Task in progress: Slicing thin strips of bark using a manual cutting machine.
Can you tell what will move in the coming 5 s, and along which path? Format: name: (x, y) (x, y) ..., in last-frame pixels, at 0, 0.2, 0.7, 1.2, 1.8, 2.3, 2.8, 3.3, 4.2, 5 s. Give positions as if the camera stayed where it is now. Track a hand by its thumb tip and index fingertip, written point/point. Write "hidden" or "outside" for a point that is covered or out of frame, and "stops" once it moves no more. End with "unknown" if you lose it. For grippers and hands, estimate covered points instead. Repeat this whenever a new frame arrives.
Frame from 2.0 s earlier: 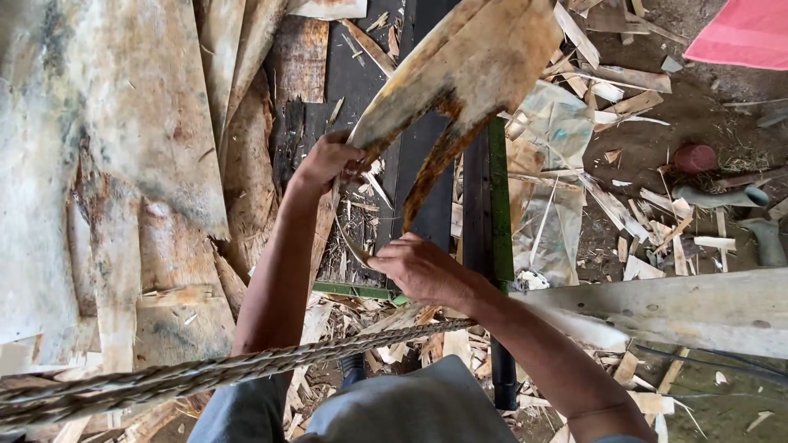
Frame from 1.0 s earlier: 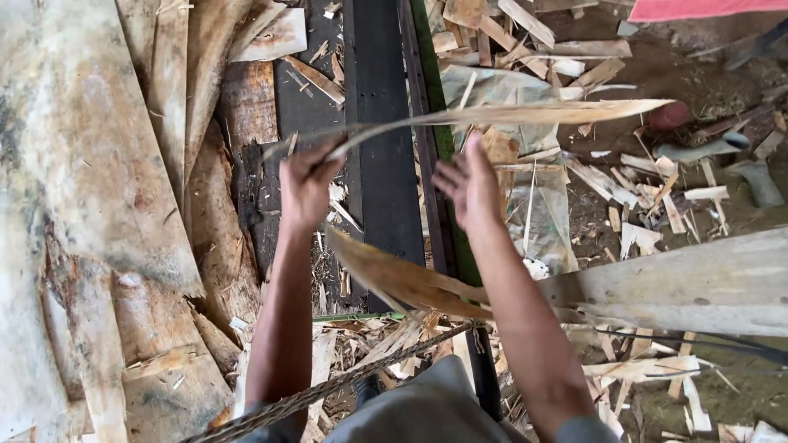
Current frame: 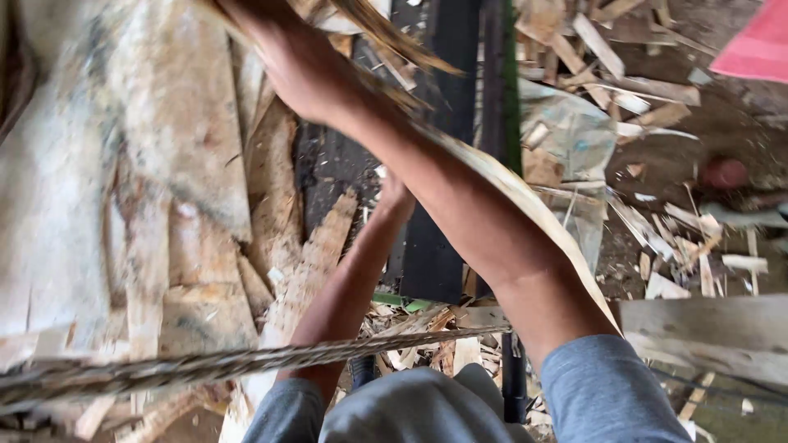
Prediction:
thin pale bark sheet: (369, 86) (242, 165) (246, 185) (258, 162) (214, 223) (172, 291) (243, 212) (349, 204) (374, 185) (390, 189)
green cutter blade lever with black handle: (499, 123) (499, 123) (499, 123) (499, 123) (499, 123) (499, 123) (499, 123) (504, 182) (494, 186) (515, 173)
left hand: (411, 155)/(397, 140) (367, 238)/(375, 234) (276, 210)/(268, 223) (260, 197)/(264, 208) (184, 238)/(188, 225) (107, 299)/(109, 287) (279, 246)/(288, 231) (321, 231)/(328, 233) (368, 217)/(364, 216) (378, 221)/(372, 218)
right hand: (261, 32)/outside (358, 210)/(331, 189) (489, 204)/(479, 176) (529, 309)/(538, 295) (414, 227)/(439, 220) (304, 217)/(305, 211) (457, 278)/(455, 265) (503, 324)/(509, 312) (500, 324)/(514, 308) (548, 314)/(559, 309)

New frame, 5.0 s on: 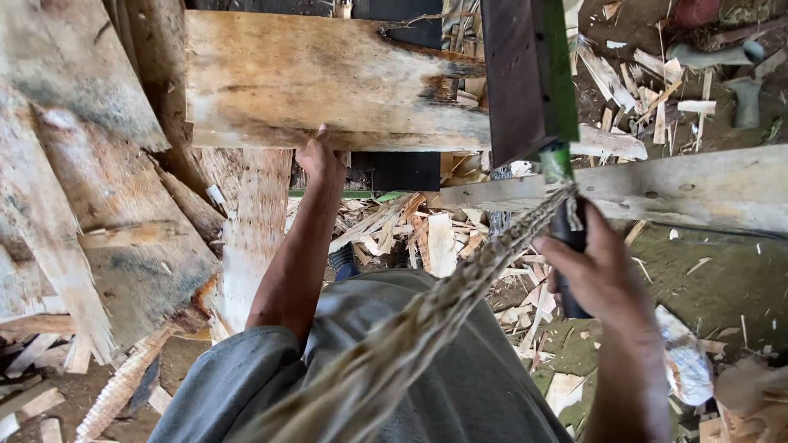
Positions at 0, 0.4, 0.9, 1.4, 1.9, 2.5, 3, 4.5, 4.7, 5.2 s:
thin pale bark sheet: (332, 84) (312, 91) (317, 72) (338, 53) (380, 61) (386, 66) (350, 60) (314, 47) (286, 53) (291, 142)
green cutter blade lever with black handle: (532, 86) (457, 100) (475, 81) (471, 70) (470, 87) (477, 83) (453, 77) (471, 68) (461, 71) (486, 91)
left hand: (325, 130)/(316, 125) (321, 123)/(320, 132) (282, 74)/(264, 59) (304, 106)/(282, 76) (340, 114)/(329, 87) (342, 119)/(327, 95) (311, 127)/(310, 129) (293, 95)/(297, 93) (272, 104)/(264, 98) (220, 139)/(219, 129)
right hand: (535, 238)/(545, 229) (436, 238)/(463, 215) (471, 249)/(480, 239) (459, 242)/(476, 226) (463, 246)/(480, 216) (475, 245)/(491, 215) (449, 242)/(460, 231) (462, 247)/(475, 235) (459, 247)/(471, 236) (438, 248)/(471, 207)

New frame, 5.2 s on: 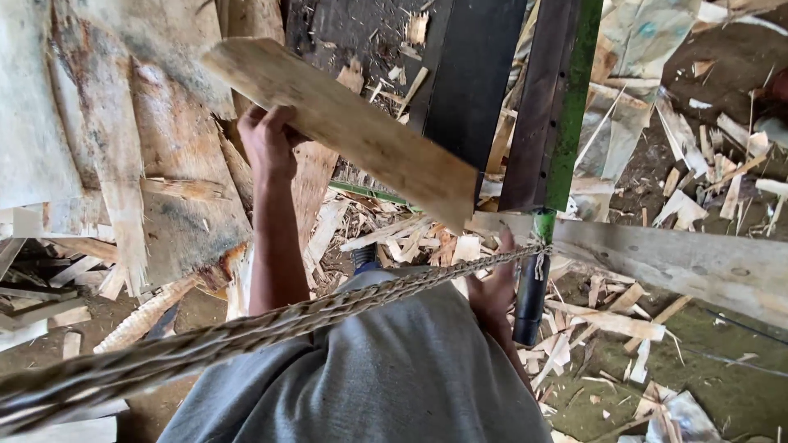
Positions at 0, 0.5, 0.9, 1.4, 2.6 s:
thin pale bark sheet: (351, 127) (411, 122) (447, 110) (459, 90) (467, 83)
green cutter blade lever with black handle: (552, 121) (552, 121) (552, 121) (546, 126) (524, 123)
left hand: (288, 108)/(289, 100) (382, 99)/(342, 64) (393, 176)/(386, 146) (410, 134)/(403, 97) (398, 109)/(411, 94)
right hand: (465, 263)/(508, 231) (455, 240)/(459, 232) (452, 231)/(447, 229) (506, 273)/(520, 260) (466, 263)/(483, 253)

